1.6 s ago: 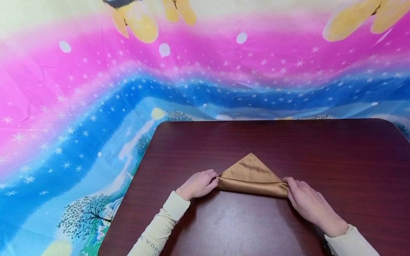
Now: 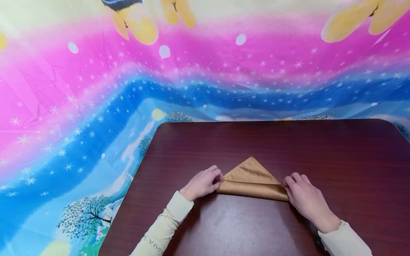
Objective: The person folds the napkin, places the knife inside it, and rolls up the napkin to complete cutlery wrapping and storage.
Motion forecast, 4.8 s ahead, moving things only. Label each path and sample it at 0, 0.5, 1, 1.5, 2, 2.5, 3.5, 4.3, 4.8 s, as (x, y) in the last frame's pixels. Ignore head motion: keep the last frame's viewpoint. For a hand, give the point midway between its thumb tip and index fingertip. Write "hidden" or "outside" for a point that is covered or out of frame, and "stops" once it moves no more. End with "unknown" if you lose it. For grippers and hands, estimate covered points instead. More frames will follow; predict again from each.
left hand: (222, 183) (224, 191) (222, 190) (221, 186) (221, 180) (223, 178) (222, 180) (222, 184) (223, 191)
right hand: (289, 188) (286, 197) (288, 197) (290, 195) (290, 192) (288, 188) (290, 187) (291, 192) (286, 197)

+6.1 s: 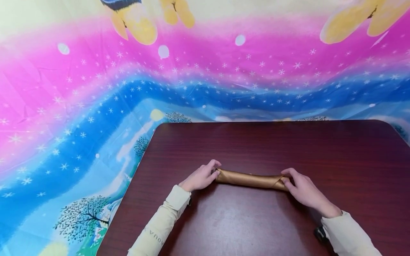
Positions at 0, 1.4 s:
gold satin napkin: (252, 181) (253, 171)

